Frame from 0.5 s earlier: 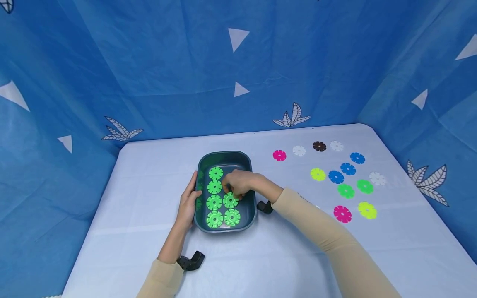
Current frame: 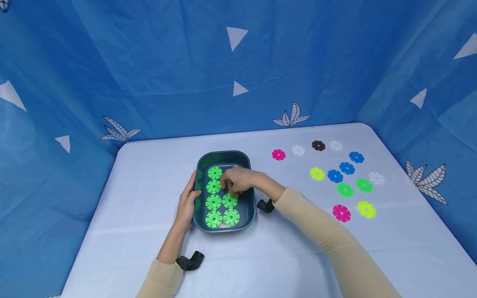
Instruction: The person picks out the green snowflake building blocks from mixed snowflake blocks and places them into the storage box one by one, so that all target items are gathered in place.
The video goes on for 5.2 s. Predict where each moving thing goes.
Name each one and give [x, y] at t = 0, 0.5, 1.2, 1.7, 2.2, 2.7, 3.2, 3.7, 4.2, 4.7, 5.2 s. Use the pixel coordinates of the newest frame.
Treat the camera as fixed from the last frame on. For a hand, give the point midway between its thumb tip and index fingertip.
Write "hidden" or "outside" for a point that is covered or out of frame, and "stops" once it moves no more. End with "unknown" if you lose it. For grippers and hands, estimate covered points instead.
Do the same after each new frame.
green snowflake block: [345, 190] [345, 190] [345, 190] [345, 190] [346, 189] [346, 189] [340, 184] [297, 169] [243, 165] [225, 178] [228, 183]
right hand: [225, 193] [250, 180] [346, 177] [350, 188] [348, 190] [349, 190] [345, 181] [302, 166] [246, 162] [225, 174] [229, 180]

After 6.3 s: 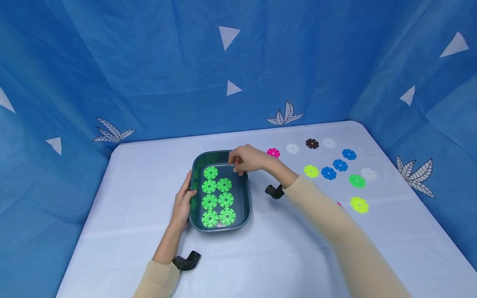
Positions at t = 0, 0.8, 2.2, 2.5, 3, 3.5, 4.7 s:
green snowflake block: [357, 180] [357, 180] [357, 181] [353, 176] [301, 159] [243, 151] hidden
right hand: [231, 170] [337, 169] [365, 180] [358, 173] [305, 155] [248, 149] unknown

